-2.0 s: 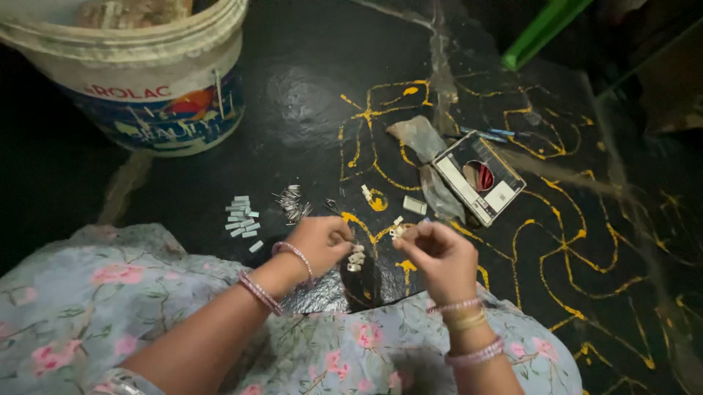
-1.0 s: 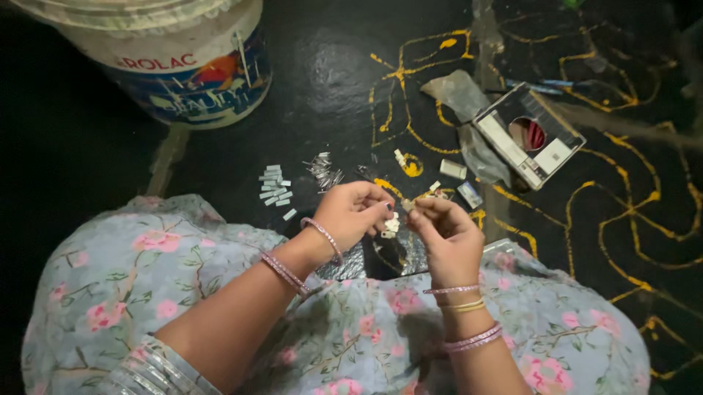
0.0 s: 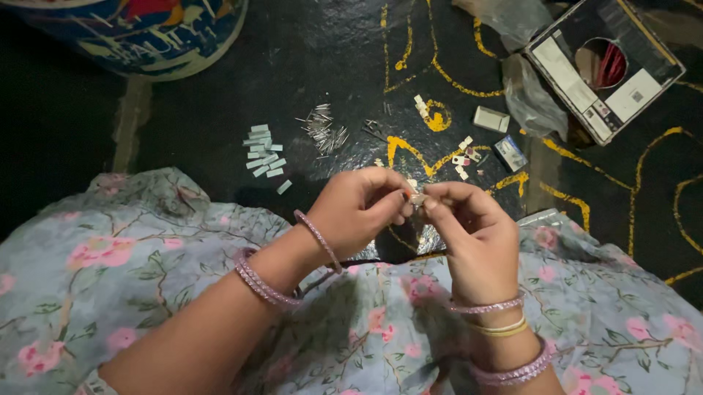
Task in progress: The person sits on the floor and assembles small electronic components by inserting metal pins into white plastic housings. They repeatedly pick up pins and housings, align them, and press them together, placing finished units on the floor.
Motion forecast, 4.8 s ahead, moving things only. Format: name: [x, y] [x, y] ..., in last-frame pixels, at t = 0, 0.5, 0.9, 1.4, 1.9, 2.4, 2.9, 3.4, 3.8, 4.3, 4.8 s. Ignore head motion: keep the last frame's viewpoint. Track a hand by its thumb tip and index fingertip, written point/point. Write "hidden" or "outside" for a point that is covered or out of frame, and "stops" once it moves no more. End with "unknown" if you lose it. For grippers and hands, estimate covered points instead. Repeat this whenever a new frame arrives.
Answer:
white plastic housing: [416, 201] [414, 201] [413, 202] [411, 206] [399, 197] [400, 194] [402, 193] [403, 191] [401, 197] [405, 188] [407, 199]
left hand: [402, 197]/[412, 199] [401, 197]/[411, 200] [402, 201]/[408, 205] [399, 204]/[403, 206] [394, 195]/[394, 199] [393, 194]/[392, 195] [396, 195]/[397, 196] [394, 189]/[397, 193] [384, 176]/[380, 191] [404, 194]/[403, 201] [397, 199]/[396, 199]
right hand: [432, 204]/[430, 192] [433, 203]/[429, 190] [427, 208]/[426, 194] [421, 211]/[419, 199] [408, 208]/[402, 191] [409, 210]/[402, 194] [409, 208]/[405, 192] [417, 202]/[406, 192] [417, 202]/[407, 192] [419, 202]/[408, 196] [424, 199]/[410, 201]

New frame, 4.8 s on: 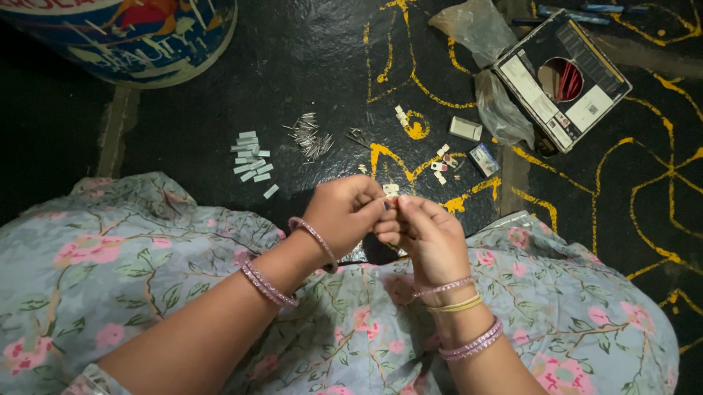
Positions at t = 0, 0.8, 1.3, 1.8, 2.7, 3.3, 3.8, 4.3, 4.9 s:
white plastic housing: [391, 202] [389, 202] [384, 200] [457, 175] [436, 175] [417, 181] [387, 196] [384, 195] [385, 209]
left hand: [382, 201]/[380, 202] [377, 200]/[382, 202] [372, 199]/[381, 199] [363, 187]/[370, 181] [368, 188]/[372, 185] [366, 188]/[370, 184] [376, 197]/[376, 189] [372, 193]/[370, 186] [358, 189]/[361, 182]
right hand: [407, 201]/[394, 203] [409, 197]/[392, 207] [411, 195]/[392, 201] [473, 181]/[467, 178] [447, 186]/[447, 176] [426, 196]/[426, 182] [399, 207]/[397, 193] [394, 204]/[393, 195] [391, 211]/[395, 207]

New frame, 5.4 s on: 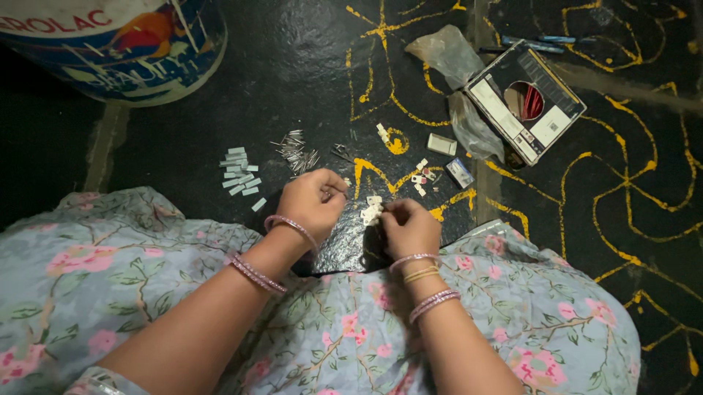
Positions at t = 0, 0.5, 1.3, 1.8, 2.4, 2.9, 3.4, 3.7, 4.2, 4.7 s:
white plastic housing: [418, 179] [418, 179] hidden hidden [423, 160] [407, 158] [374, 193] [372, 188] [370, 194] [367, 197]
left hand: [339, 195]/[342, 190] [332, 188]/[331, 183] [339, 192]/[338, 190] [338, 192]/[338, 189] [345, 195]/[340, 187] [346, 190]/[342, 182] [359, 198]/[362, 191] [359, 196]/[362, 182] [362, 196]/[365, 192] [357, 199]/[361, 194]
right hand: [385, 214]/[388, 210] [436, 185]/[440, 182] [412, 180]/[421, 178] [417, 181]/[428, 176] [434, 163]/[433, 157] [425, 170]/[422, 158] [395, 201]/[393, 189] [390, 194]/[388, 182] [379, 201]/[379, 187] [378, 204]/[378, 191]

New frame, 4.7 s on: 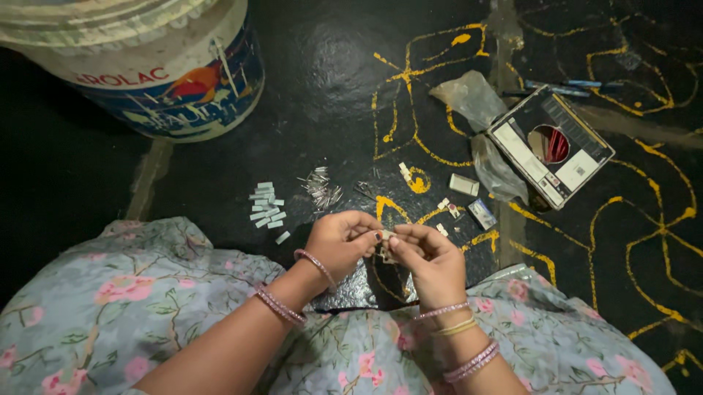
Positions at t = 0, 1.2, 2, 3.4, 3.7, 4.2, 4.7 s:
white plastic housing: [386, 236] [387, 234] [384, 234] [427, 213] [432, 211] [394, 246] [384, 237]
left hand: [376, 235]/[381, 230] [377, 233]/[382, 227] [373, 232]/[379, 227] [358, 228]/[364, 223] stops
right hand: [396, 242]/[397, 228] [397, 239]/[395, 230] [395, 237]/[391, 226] [437, 218]/[437, 207] [442, 219]/[443, 209] [404, 239]/[408, 229] [425, 249]/[431, 221]

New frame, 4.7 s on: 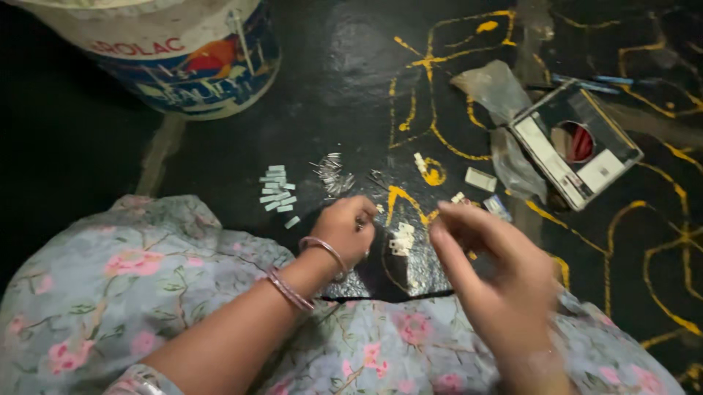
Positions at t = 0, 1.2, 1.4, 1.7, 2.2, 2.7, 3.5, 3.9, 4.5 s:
small white plastic piece: [455, 214] [455, 214] [455, 214] [455, 214] [455, 214] [455, 214] [442, 218] [441, 220] [432, 205]
left hand: [369, 223]/[373, 212] [349, 210]/[361, 191] [344, 222]/[355, 199] [359, 216]/[372, 194] [356, 224]/[369, 208] stops
right hand: [442, 242]/[450, 214] [419, 353]/[406, 315] [420, 351]/[406, 311] [419, 357]/[401, 317] [423, 288]/[407, 257] [464, 221]/[469, 212] [446, 223]/[451, 221] [445, 222]/[452, 222] [435, 210]/[438, 205]

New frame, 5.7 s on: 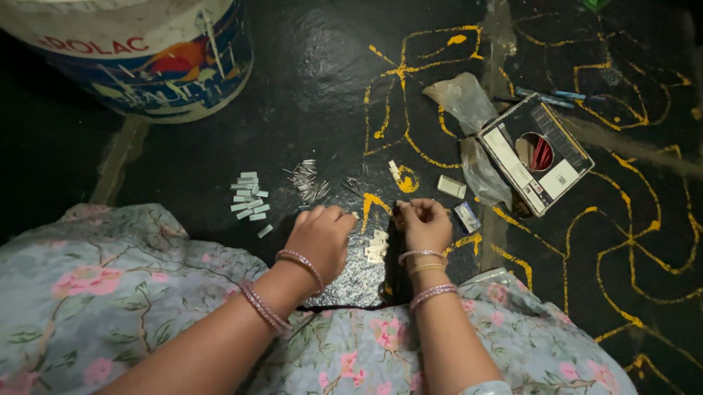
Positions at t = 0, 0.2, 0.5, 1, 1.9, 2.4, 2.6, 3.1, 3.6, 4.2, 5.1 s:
small white plastic piece: [400, 204] [401, 198] [399, 183] stops
white plastic housing: [436, 202] [436, 202] [436, 202] [436, 202] [436, 202] [436, 202] [436, 202] [415, 218] [403, 225] [376, 219] [370, 219]
left hand: [342, 238]/[353, 225] [343, 240]/[354, 225] [344, 240]/[354, 226] [343, 238]/[353, 227] [343, 241]/[355, 224] [346, 239]/[355, 229] [346, 237]/[357, 228] [347, 238]/[355, 229] [351, 242]/[356, 230] [363, 228]/[362, 219] [357, 222]/[361, 220]
right hand: [405, 202]/[410, 204] [406, 198]/[410, 197] [400, 192]/[404, 186] [397, 189]/[403, 177] [467, 222]/[468, 210] [438, 219]/[438, 203] [432, 228]/[431, 206] [413, 222]/[423, 216] [406, 223]/[418, 221] [386, 222]/[382, 222] [386, 217]/[378, 215]

